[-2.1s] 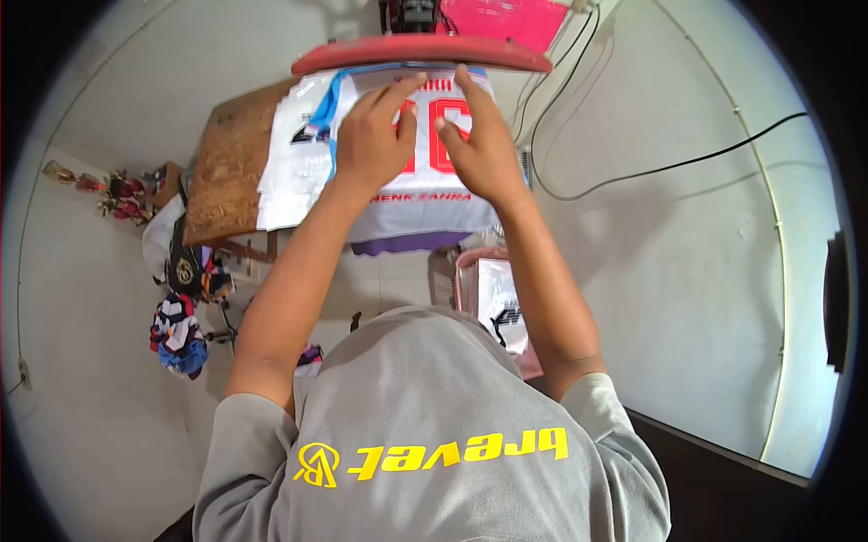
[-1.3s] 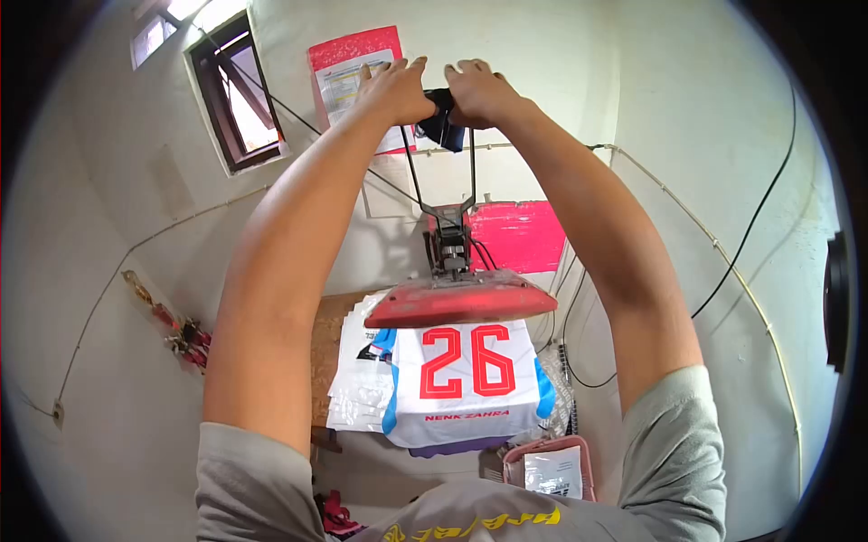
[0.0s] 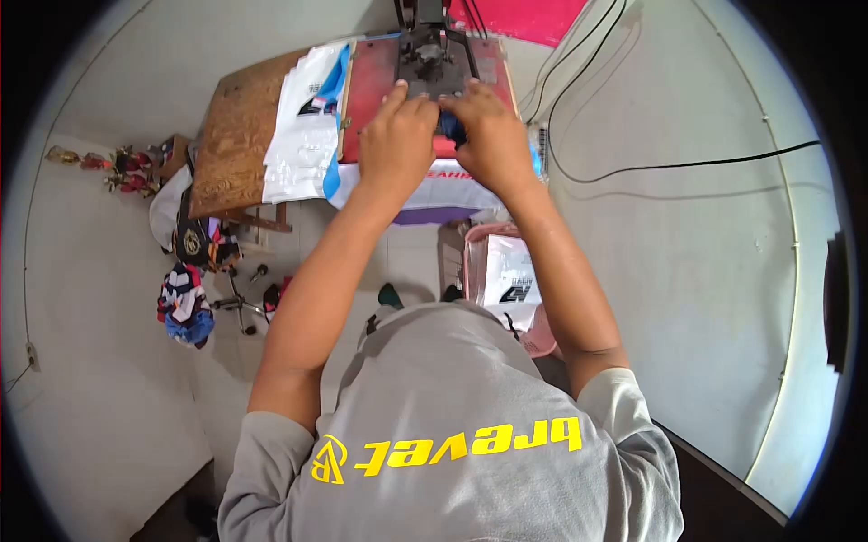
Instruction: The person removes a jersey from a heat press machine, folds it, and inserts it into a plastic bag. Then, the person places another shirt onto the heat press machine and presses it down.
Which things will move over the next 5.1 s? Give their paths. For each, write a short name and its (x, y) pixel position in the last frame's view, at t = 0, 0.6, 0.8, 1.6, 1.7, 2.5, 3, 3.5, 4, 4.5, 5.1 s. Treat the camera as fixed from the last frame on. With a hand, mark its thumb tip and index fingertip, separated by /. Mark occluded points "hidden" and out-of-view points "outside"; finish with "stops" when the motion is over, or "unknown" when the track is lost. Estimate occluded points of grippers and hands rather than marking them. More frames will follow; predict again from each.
red heat press upper plate with black lever handle: (429, 92) (428, 110) (429, 108) (432, 105) (433, 107) (432, 100) (435, 114) (434, 86) (434, 52) (438, 33) (437, 37)
left hand: (421, 121)/(429, 110) (424, 161)/(430, 157) (421, 168)/(435, 150) (416, 119)/(399, 110) (440, 152)/(413, 109) (426, 155)/(436, 118) (426, 73)/(431, 57) outside unknown
right hand: (465, 128)/(443, 102) (457, 164)/(439, 142) (457, 171)/(440, 136) (456, 127)/(474, 109) (444, 157)/(466, 116) (459, 161)/(443, 122) (477, 80)/(443, 57) outside unknown

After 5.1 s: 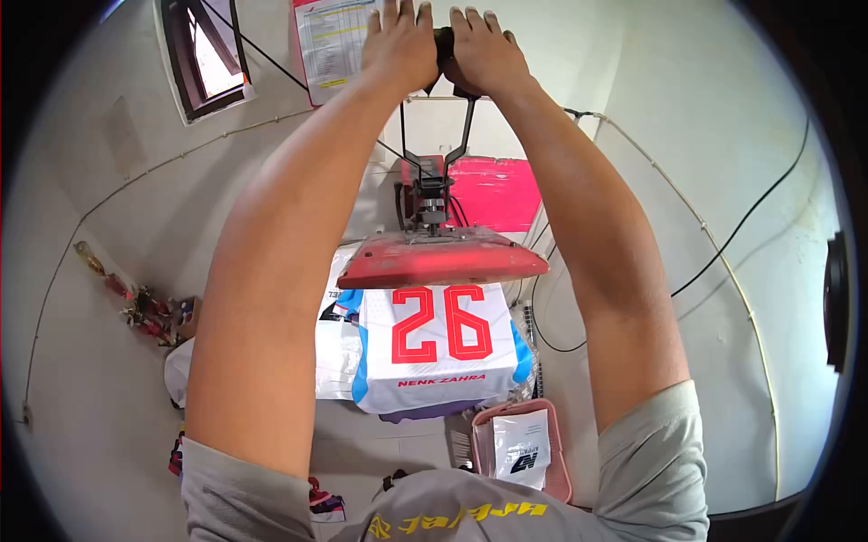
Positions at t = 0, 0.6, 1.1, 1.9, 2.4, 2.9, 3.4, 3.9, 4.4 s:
white and blue jersey with red number 26: (441, 336) (441, 336) (441, 336) (439, 331) (439, 331) (442, 343) (442, 355) (372, 409) (199, 404)
left hand: (425, 54)/(416, 7) (412, 199)/(422, 164) (393, 336)/(400, 322) (352, 258)/(348, 257) (358, 258)/(355, 252) (354, 322)/(351, 306) (340, 338)/(341, 335) (226, 365)/(227, 357) (98, 362)/(97, 368)
right hand: (451, 56)/(456, 9) (466, 217)/(456, 198) (492, 340)/(487, 328) (502, 260)/(498, 266) (500, 260)/(500, 257) (519, 313)/(523, 316) (510, 320)/(514, 310) (504, 403)/(500, 397) (254, 420)/(247, 404)

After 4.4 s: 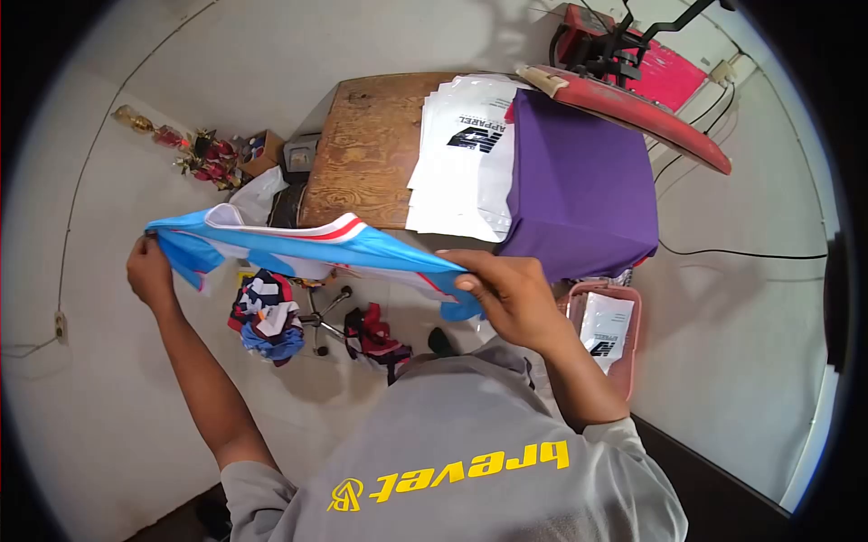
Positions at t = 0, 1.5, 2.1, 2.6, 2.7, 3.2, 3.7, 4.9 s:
white and blue jersey with red number 26: (319, 255) (426, 119) (416, 130) (414, 128) (416, 125) (422, 128) (424, 129) (403, 132)
left hand: (149, 230)/(149, 238) (449, 126)/(457, 115) (385, 195)/(396, 184) (434, 206)/(450, 185) (436, 201)/(450, 180) (447, 173)/(444, 177) (446, 160)/(438, 174) (310, 195)/(311, 192)
right hand: (455, 279)/(444, 255) (482, 189)/(516, 172) (480, 230)/(485, 239) (486, 194)/(487, 191) (486, 182)/(488, 181) (485, 184)/(493, 166) (497, 199)/(492, 182) (482, 199)/(476, 193)

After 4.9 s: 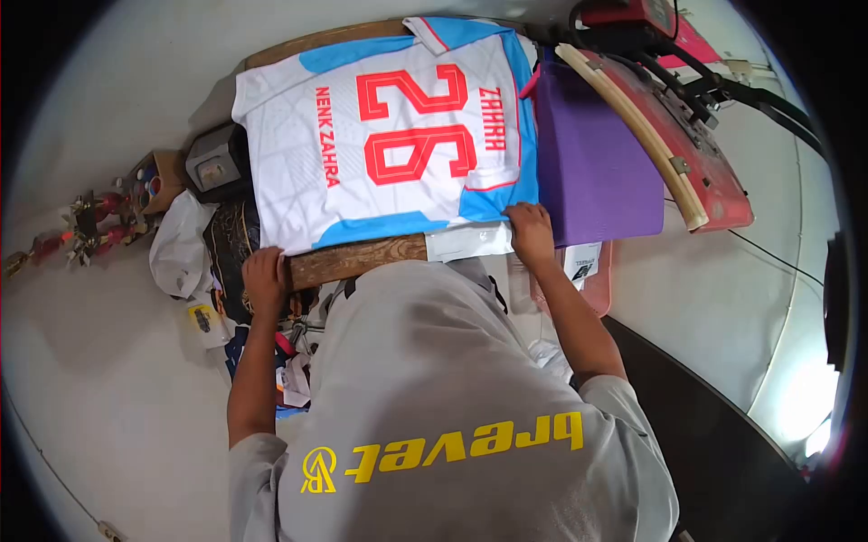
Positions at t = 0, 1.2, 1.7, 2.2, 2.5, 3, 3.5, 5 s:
white and blue jersey with red number 26: (393, 138) (379, 127) (367, 128) (379, 131) (381, 133) (391, 137) (401, 121) (401, 115)
left hand: (281, 257)/(279, 252) (247, 168)/(235, 168) (249, 208)/(244, 211) (250, 215)/(250, 214) (244, 212)/(246, 214) (253, 203)/(243, 200) (320, 162)/(314, 143) (312, 85)/(305, 77)
right hand: (514, 221)/(505, 213) (512, 138)/(510, 126) (479, 181)/(486, 168) (493, 176)/(499, 170) (498, 174)/(504, 168) (503, 150)/(503, 137) (479, 119)/(476, 102) (475, 53)/(474, 39)

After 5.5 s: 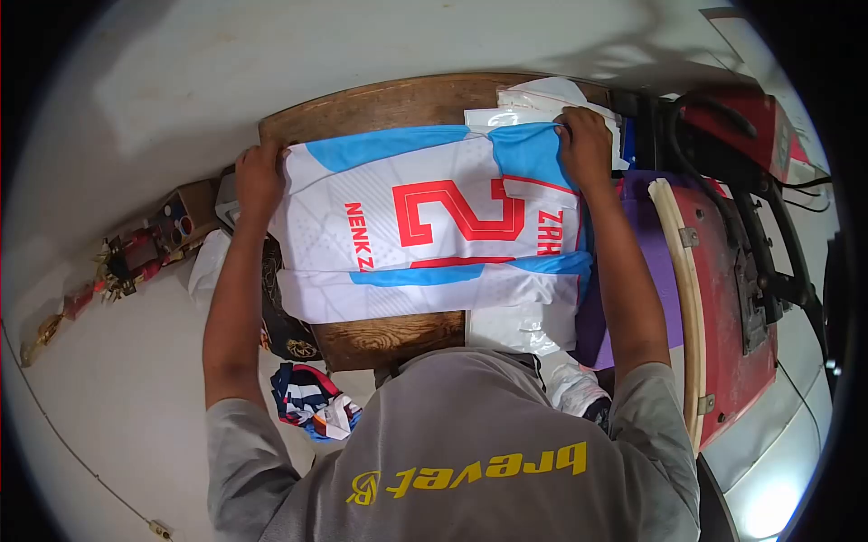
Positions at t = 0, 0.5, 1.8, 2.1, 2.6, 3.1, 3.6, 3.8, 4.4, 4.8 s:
white and blue jersey with red number 26: (434, 220) (430, 218) (435, 246) (434, 251) (426, 251) (417, 250) (419, 258) (425, 256) (435, 261) (428, 261)
left hand: (284, 151)/(281, 145) (289, 169)/(283, 147) (283, 242)/(288, 231) (272, 251)/(276, 241) (262, 244)/(254, 231) (252, 221)/(251, 210) (312, 254)/(307, 239) (336, 262)/(333, 251) (386, 285)/(389, 252) (370, 282)/(362, 252)
right hand: (558, 127)/(560, 119) (560, 126)/(560, 119) (561, 246)/(562, 242) (565, 250)/(564, 245) (563, 253)/(562, 236) (538, 234)/(544, 205) (542, 253)/(546, 234) (547, 246)/(552, 242) (517, 279)/(532, 252) (462, 261)/(483, 230)

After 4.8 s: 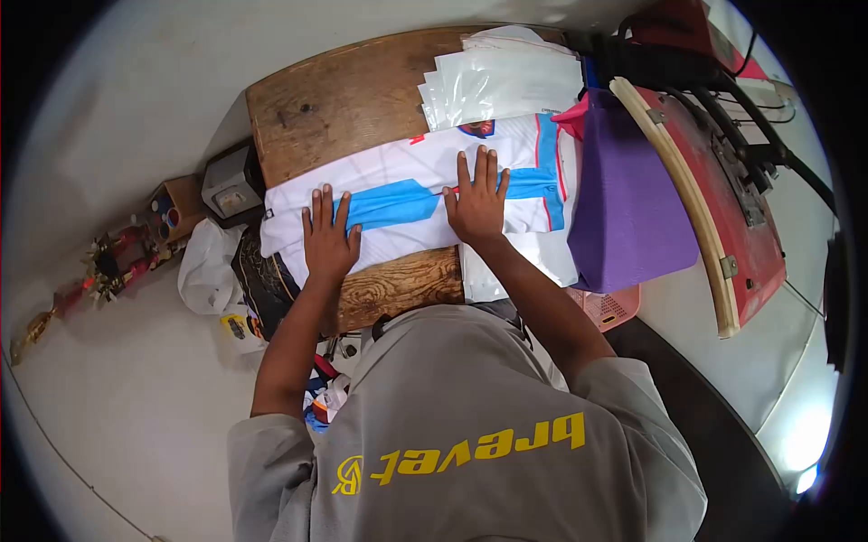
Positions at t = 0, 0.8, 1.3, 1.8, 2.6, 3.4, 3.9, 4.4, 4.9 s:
white and blue jersey with red number 26: (414, 194) (373, 208) (375, 208) (384, 206) (382, 221) (392, 243) (384, 269) (366, 225) (371, 177)
left hand: (357, 224)/(347, 192) (375, 317)/(356, 295) (386, 315)/(382, 295) (376, 338)/(368, 331) (388, 333)/(374, 327) (379, 353)/(381, 344) (379, 364)/(349, 325) (362, 291)/(354, 259) (339, 208)/(309, 195)
right hand: (447, 189)/(463, 154) (364, 183)/(336, 156) (342, 157)/(338, 122) (453, 302)/(449, 299) (435, 315)/(447, 290) (453, 329)/(452, 320) (448, 358)/(475, 319) (430, 267)/(423, 258) (425, 175)/(435, 146)

